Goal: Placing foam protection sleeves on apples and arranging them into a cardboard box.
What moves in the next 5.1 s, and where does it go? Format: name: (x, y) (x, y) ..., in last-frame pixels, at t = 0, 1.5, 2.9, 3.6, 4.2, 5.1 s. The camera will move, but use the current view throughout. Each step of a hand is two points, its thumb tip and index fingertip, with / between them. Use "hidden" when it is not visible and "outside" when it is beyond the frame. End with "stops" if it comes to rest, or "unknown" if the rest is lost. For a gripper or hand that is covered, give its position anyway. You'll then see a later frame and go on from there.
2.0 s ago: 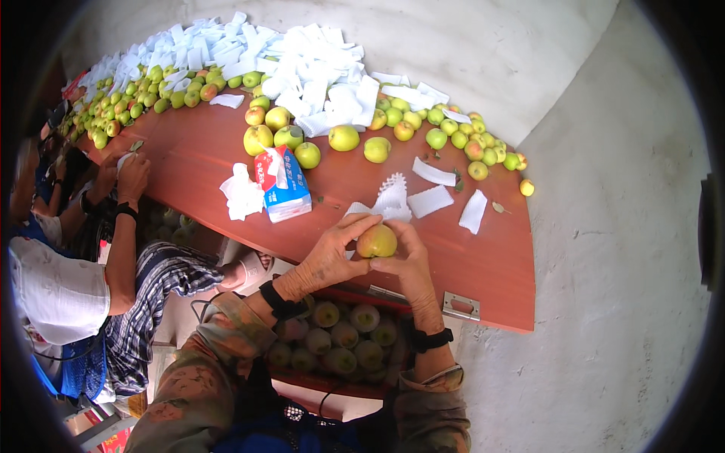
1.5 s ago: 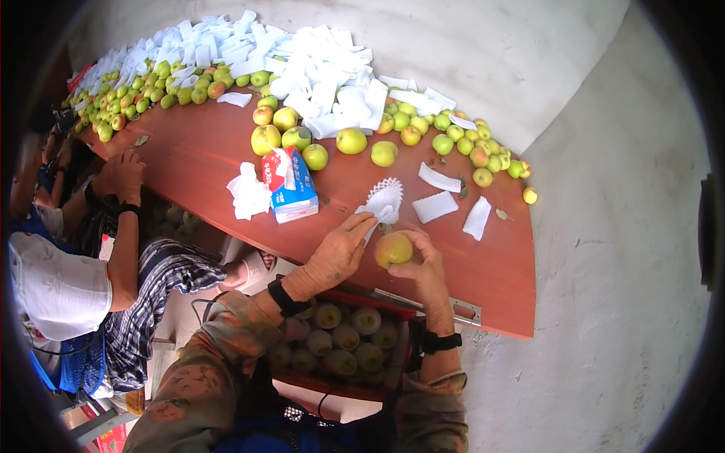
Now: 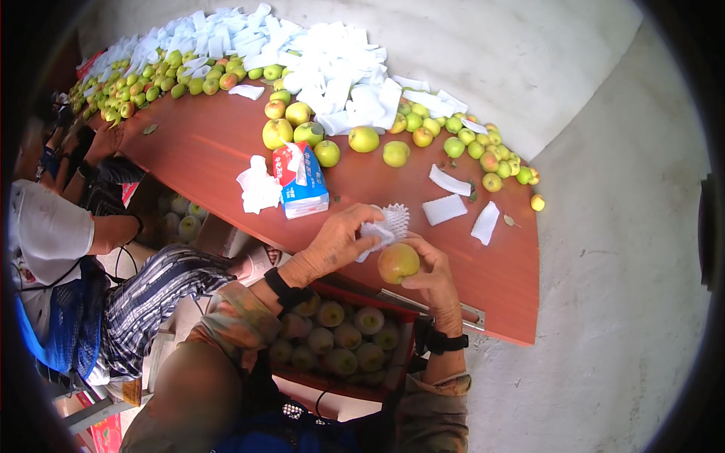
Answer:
yellow-green apple: (398, 263) (392, 241) (394, 256) (392, 258) (392, 269) (383, 236)
white foam net sleeve: (385, 228) (376, 220) (385, 240) (390, 247) (397, 254) (400, 245)
left hand: (377, 224)/(379, 217) (373, 222)/(375, 222) (389, 267)/(390, 230) (390, 271)/(398, 242) (388, 275)/(399, 244) (375, 228)/(386, 214)
right hand: (403, 283)/(396, 243) (385, 254)/(397, 228) (391, 272)/(400, 240) (390, 273)/(402, 242) (415, 243)/(409, 237) (403, 249)/(401, 237)

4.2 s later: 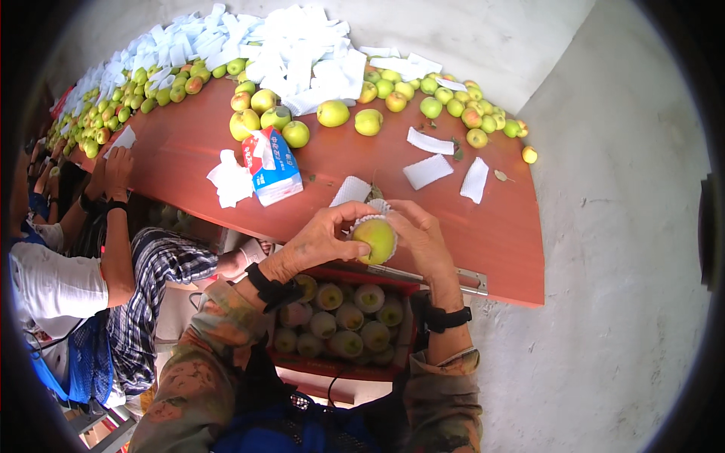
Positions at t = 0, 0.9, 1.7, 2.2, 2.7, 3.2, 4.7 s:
yellow-green apple: (374, 240) (359, 208) (368, 211) (364, 218) (361, 223) (361, 225) (377, 224)
white foam net sleeve: (376, 224) (377, 214) (366, 209) (358, 210) (362, 210) (362, 216) (365, 219)
left hand: (368, 247)/(377, 213) (344, 200)/(358, 183) (350, 191)/(364, 197) (344, 197)/(345, 206) (343, 191)/(342, 193) (352, 198)/(351, 199) (367, 236)/(374, 188)
right hand: (395, 210)/(388, 204) (383, 218)/(381, 206) (364, 222)/(375, 192) (359, 233)/(363, 203) (360, 234)/(366, 207) (362, 232)/(364, 209) (370, 246)/(378, 195)

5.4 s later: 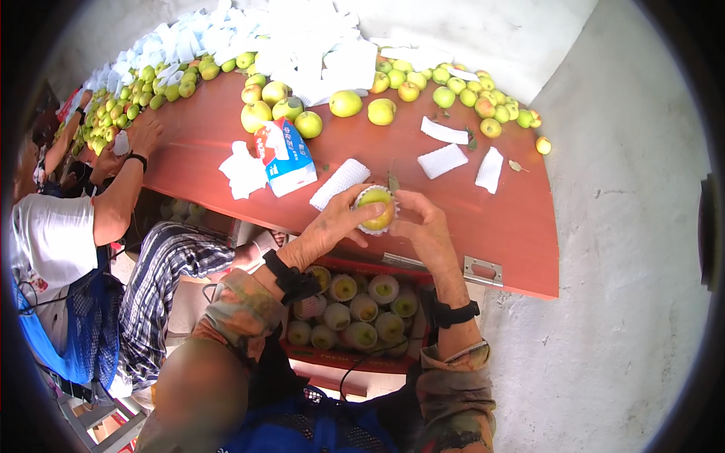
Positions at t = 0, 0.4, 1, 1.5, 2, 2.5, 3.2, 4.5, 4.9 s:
yellow-green apple: (375, 210) (369, 214) (370, 219) (367, 203) (384, 202) (376, 199) (351, 186) (382, 215) (397, 210)
white foam net sleeve: (375, 211) (370, 217) (372, 222) (368, 204) (384, 202) (384, 204) (373, 196) (392, 217) (393, 209)
left hand: (381, 203)/(379, 188) (376, 195)/(381, 195) (381, 204)/(378, 200) (362, 182)/(370, 181) (378, 220)/(374, 178) (390, 233)/(381, 178) (363, 213)/(355, 158) (390, 239)/(385, 186) (374, 205)/(371, 171)
right hand: (392, 222)/(395, 192) (391, 210)/(388, 198) (394, 203)/(394, 204) (366, 235)/(390, 178) (373, 225)/(396, 177) (377, 225)/(395, 175) (400, 199)/(386, 216) (385, 215)/(392, 192) (400, 213)/(405, 185)

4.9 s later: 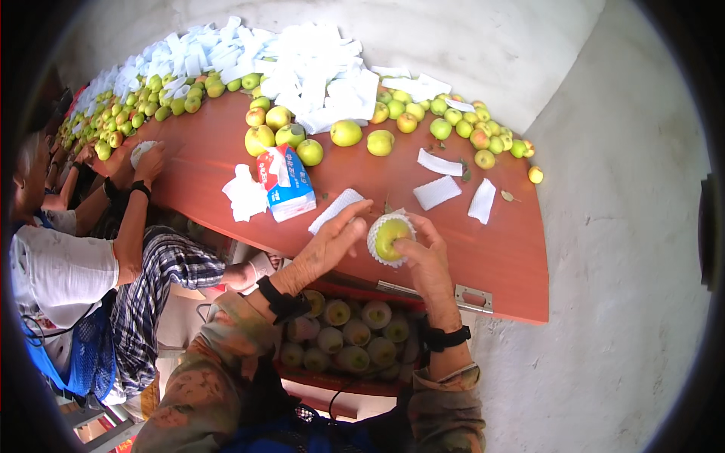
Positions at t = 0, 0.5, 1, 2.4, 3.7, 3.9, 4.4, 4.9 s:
yellow-green apple: (392, 239) (381, 260) (397, 238) (366, 227) (371, 237) (374, 235) (376, 239) (382, 242)
white foam net sleeve: (389, 238) (371, 258) (383, 235) (369, 230) (372, 242) stops
left hand: (371, 233)/(369, 200) (367, 220)/(383, 225) (365, 232)/(375, 216) (361, 211)/(369, 203) (365, 216)/(376, 212) (351, 199)/(377, 207) (361, 212)/(376, 212) (357, 211)/(377, 214)
right hand: (395, 242)/(401, 215) (389, 262)/(382, 224) (404, 244)/(404, 209) (394, 232)/(394, 216) (356, 270)/(385, 211) (360, 267)/(385, 210) (364, 268)/(390, 206) (370, 262)/(387, 214)

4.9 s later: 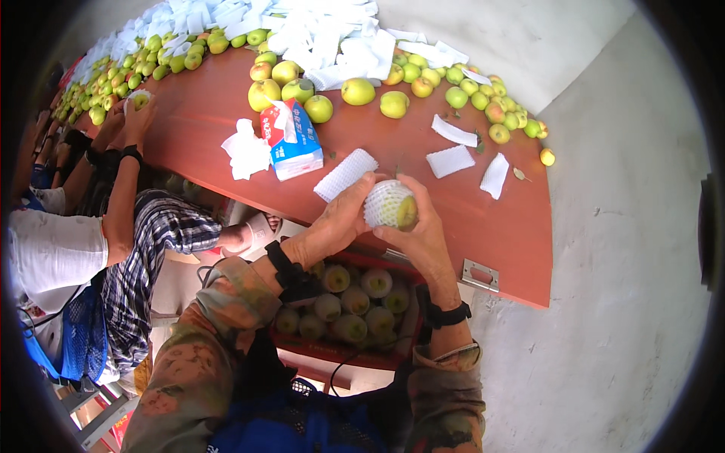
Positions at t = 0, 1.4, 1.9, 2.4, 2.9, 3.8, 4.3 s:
yellow-green apple: (393, 207) (394, 301) (329, 318) (311, 327) (319, 333) stops
white foam net sleeve: (385, 205) (387, 302) (324, 318) (308, 329) (316, 335) stops
left hand: (369, 172)/(388, 176) (379, 202)/(390, 200) (370, 205)/(381, 203) (341, 221)/(345, 220) (302, 298)/(309, 286) (300, 300)/(308, 281) (292, 299)/(303, 278)
right hand: (380, 227)/(400, 177) (389, 325)/(386, 281) (331, 336)/(323, 303) (317, 341)/(301, 313) (326, 345)/(311, 319) (321, 346)/(309, 321) (319, 345)/(308, 318)

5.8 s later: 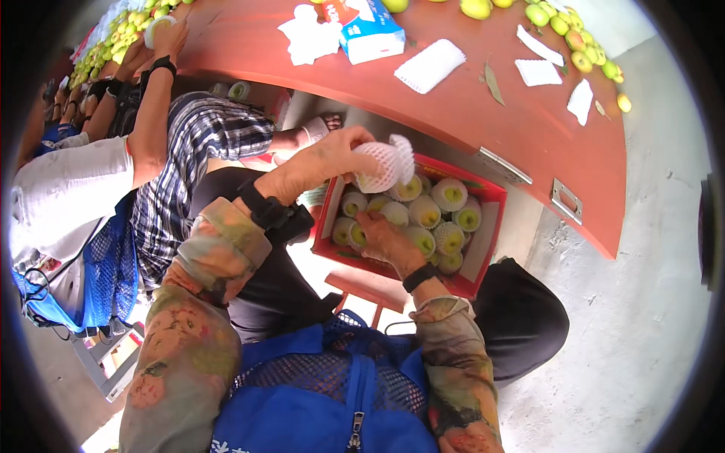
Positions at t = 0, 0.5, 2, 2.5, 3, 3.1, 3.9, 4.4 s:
yellow-green apple: (361, 234) (354, 203) (344, 198) (344, 198) (344, 198) (344, 198) hidden hidden
white foam net sleeve: (358, 237) (350, 204) (340, 202) (340, 202) (340, 202) (340, 202) hidden hidden
reddish apple in foam sleeve: (379, 165) (379, 133) (402, 131) (420, 137) (433, 147) (432, 146) (427, 143) (435, 152)
left hand: (380, 166)/(373, 150) (375, 132)/(374, 118) (400, 135)/(394, 111) (392, 99)/(406, 101) (407, 124)/(417, 115) (400, 126)/(407, 112) (392, 122)/(392, 122) (402, 144)/(399, 143)
right hand: (367, 250)/(359, 215) (358, 214)/(351, 187) (383, 153)/(422, 109) (410, 149)/(437, 107) (426, 160)/(448, 121) (426, 156)/(448, 122) (430, 151)/(459, 118) (440, 158)/(467, 127)

